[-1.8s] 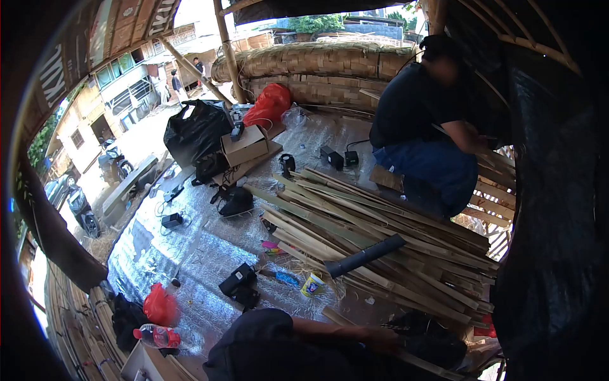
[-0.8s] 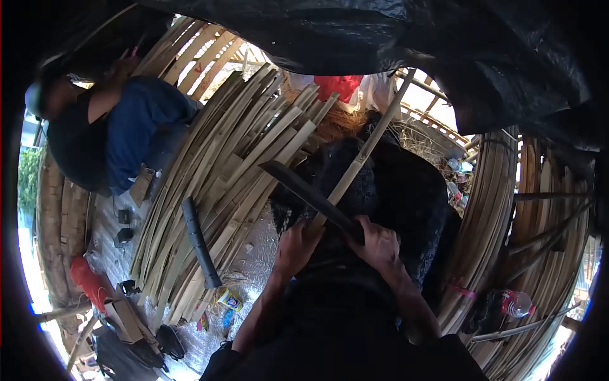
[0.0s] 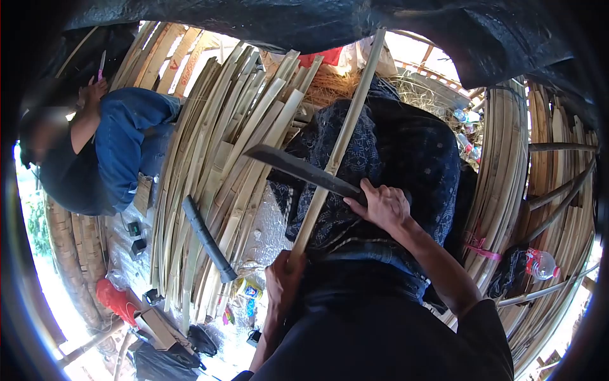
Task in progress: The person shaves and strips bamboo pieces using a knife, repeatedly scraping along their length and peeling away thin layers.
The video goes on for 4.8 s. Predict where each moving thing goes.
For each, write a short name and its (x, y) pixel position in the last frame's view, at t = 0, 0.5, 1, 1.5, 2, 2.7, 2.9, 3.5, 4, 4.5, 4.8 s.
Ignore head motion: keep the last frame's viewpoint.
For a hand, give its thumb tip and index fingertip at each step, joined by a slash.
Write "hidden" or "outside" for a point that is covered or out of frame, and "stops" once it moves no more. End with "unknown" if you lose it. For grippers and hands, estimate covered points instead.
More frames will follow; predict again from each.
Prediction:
machete with dark blade: (314, 174) (309, 185) (306, 182) (305, 185) (305, 182) (327, 148) (317, 210) (343, 151) (342, 147) (351, 138) (328, 206)
long bamboo strip: (336, 157) (341, 148) (331, 166) (341, 148) (326, 163) (344, 138) (348, 137) (360, 131) (362, 125) stops
left hand: (304, 254)/(295, 258) (318, 223)/(311, 222) (300, 263)/(294, 268) (314, 225)/(312, 242) (297, 261)/(291, 278) (315, 235)/(305, 253) (319, 233)/(308, 249) (323, 237)/(312, 252) (323, 234)/(313, 249) stops
right hand: (348, 201)/(367, 182) (347, 210)/(366, 190) (348, 208)/(363, 189) (347, 209)/(364, 191) (346, 207)/(365, 191) (364, 182)/(386, 173) (359, 219)/(378, 201) (383, 183)/(404, 172) (387, 177)/(404, 176) (388, 169)/(410, 157) (367, 214)/(391, 199)

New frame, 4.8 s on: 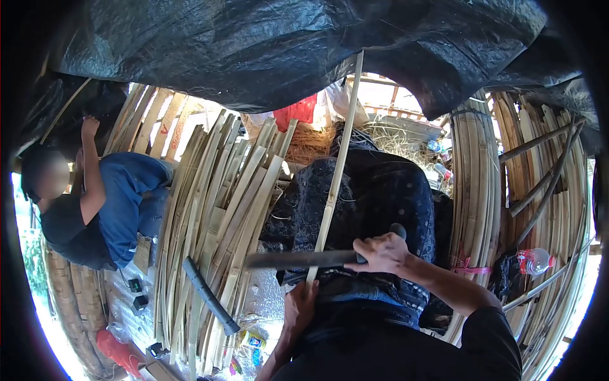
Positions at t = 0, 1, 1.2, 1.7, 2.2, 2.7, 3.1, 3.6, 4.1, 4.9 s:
machete with dark blade: (314, 258) (326, 208) (351, 137) (352, 125) (348, 112) (344, 117) (331, 178) (409, 100) (409, 107) (318, 185)
long bamboo strip: (336, 181) (339, 173) (333, 176) (324, 188) (314, 187) (303, 194) (313, 197) (251, 203) (270, 197) (276, 199)
left hand: (316, 281)/(309, 295) (313, 289)/(303, 300) (308, 297)/(300, 307) (293, 303)/(291, 310) (289, 292)/(287, 299) (284, 289)/(282, 295) (276, 290)/(274, 296) (253, 309)/(251, 314) (268, 312)/(265, 319) (267, 318)/(268, 331)
right hand: (350, 260)/(370, 243) (372, 209)/(388, 188) (388, 161)/(401, 140) (382, 162)/(395, 147) (380, 147)/(392, 129) (380, 152)/(393, 136) (379, 181)/(393, 166) (428, 127)/(439, 133) (428, 159)/(430, 172) (354, 225)/(370, 212)

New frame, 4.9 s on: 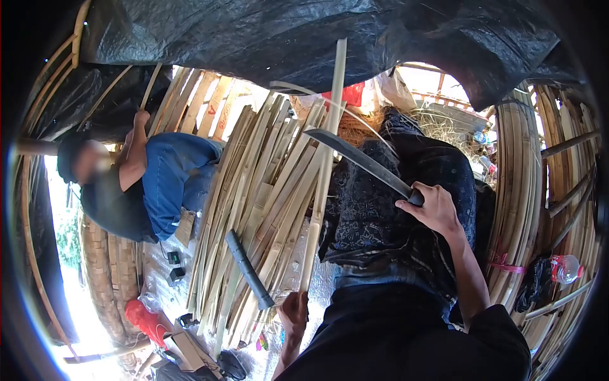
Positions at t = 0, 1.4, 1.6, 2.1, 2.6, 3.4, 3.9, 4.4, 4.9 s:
machete with dark blade: (366, 163) (402, 112) (407, 125) (405, 124) (469, 169) (356, 175) (348, 217) (348, 200) (353, 206)
long bamboo strip: (324, 176) (228, 174) (188, 218) (263, 158) (368, 135) (370, 137) (353, 184) (349, 180) (370, 178)
left hand: (303, 294)/(303, 307) (271, 293)/(279, 300) (265, 295)/(277, 305) (302, 295)/(306, 305) (341, 267)/(336, 279) (341, 268)/(335, 273) (333, 266)/(331, 265) (325, 263)/(319, 259) (345, 267)/(337, 258)
right hand: (399, 205)/(416, 194) (428, 171)/(440, 173) (426, 173)/(436, 173) (425, 174)/(438, 170) (461, 188)/(460, 201) (400, 216)/(415, 204) (386, 236)/(399, 223) (384, 230)/(401, 217) (381, 227)/(401, 220)

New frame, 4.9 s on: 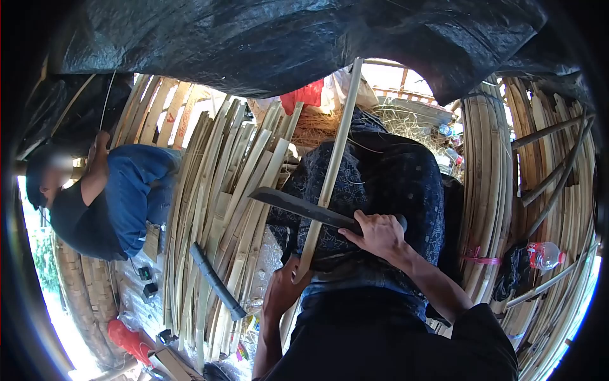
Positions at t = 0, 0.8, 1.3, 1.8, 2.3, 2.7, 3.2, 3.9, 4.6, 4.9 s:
machete with dark blade: (312, 211) (309, 200) (304, 211) (299, 210) (298, 232) (301, 219) (297, 218) (300, 218) (297, 213) (308, 177)
long bamboo strip: (329, 181) (334, 168) (331, 177) (318, 206) (317, 196) (317, 200) (309, 229) (321, 192) (311, 234) (309, 246)
left hand: (310, 274)/(301, 265) (320, 222)/(306, 225) (317, 235)/(307, 236) (305, 287)/(296, 290) (308, 261)/(299, 266) (309, 259)/(301, 261) (297, 308)/(289, 312) (310, 249)/(302, 252) (300, 309)/(292, 314) (296, 329)/(287, 333)
right hand: (343, 231)/(363, 222) (342, 220)/(360, 210) (339, 228)/(359, 217) (336, 229)/(358, 221) (339, 244)/(357, 235) (339, 237)/(356, 227) (339, 236)/(354, 227) (340, 236)/(356, 227) (339, 231)/(357, 221) (342, 196)/(362, 193)

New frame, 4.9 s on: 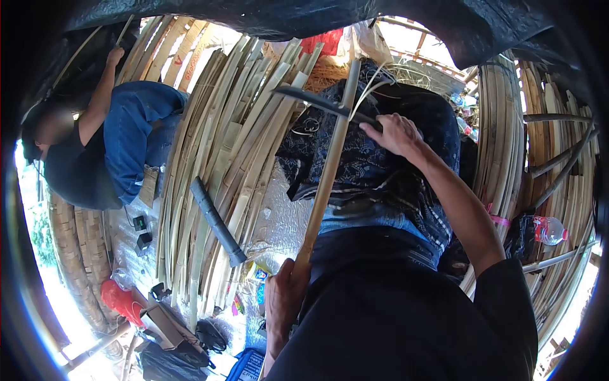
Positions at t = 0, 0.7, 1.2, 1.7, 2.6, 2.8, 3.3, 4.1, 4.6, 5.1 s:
machete with dark blade: (328, 106) (341, 69) (373, 60) (358, 70) (327, 131) (327, 131) (328, 131) (326, 131) (321, 133) (333, 89)
long bamboo strip: (329, 171) (333, 158) (284, 145) (357, 103) (354, 101) (355, 100) (354, 100) (355, 100) (348, 98) (332, 132)
left hand: (309, 268)/(298, 273) (298, 281)/(285, 289) (273, 271)/(270, 284) (337, 177)/(323, 186) (338, 168)/(326, 166) (338, 167)/(326, 165) (336, 169)/(323, 164) (337, 165)/(325, 163) (331, 157)/(327, 172) (308, 224)/(302, 241)
right hand: (363, 127)/(383, 129) (372, 87)/(383, 90) (384, 65)/(392, 84) (390, 109)/(400, 116) (360, 154)/(381, 146) (361, 153)/(380, 146) (361, 153)/(380, 146) (360, 152)/(378, 145) (359, 156)/(377, 147) (361, 115)/(378, 116)

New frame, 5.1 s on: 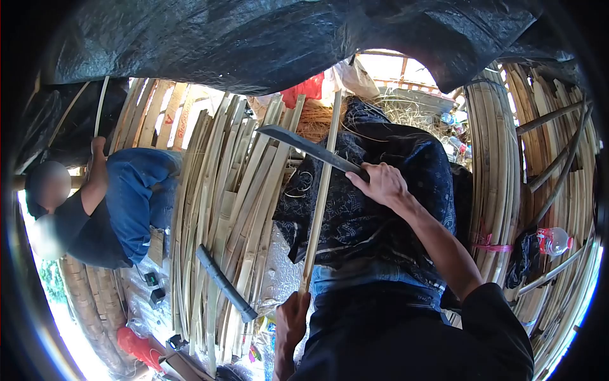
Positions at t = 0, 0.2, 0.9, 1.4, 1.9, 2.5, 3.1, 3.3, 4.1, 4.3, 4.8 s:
machete with dark blade: (318, 152) (305, 159) (395, 79) (344, 157) (343, 161) (414, 71) (449, 64) (441, 81) (335, 163) (332, 185) (309, 208)
long bamboo strip: (322, 198) (313, 187) (351, 157) (357, 131) (359, 139) (365, 175) (339, 183) (329, 165) (348, 156) (344, 155) (340, 146)
left hand: (307, 291)/(304, 305) (304, 279)/(304, 295) (311, 288)/(305, 295) (323, 260)/(326, 274) (319, 268)/(320, 282) (300, 295)/(298, 307) (291, 294)/(298, 305) (291, 290)/(300, 302) (332, 257)/(325, 252) (329, 254)/(325, 253) (330, 239)/(323, 238)
right hand: (348, 177)/(366, 172) (343, 188)/(362, 180) (426, 125)/(442, 121) (397, 180)/(418, 161) (399, 180)/(418, 159) (439, 122)/(452, 118) (460, 108)/(466, 108) (456, 116)/(447, 143) (376, 197)/(399, 187) (376, 214)/(400, 202) (359, 219)/(381, 201)

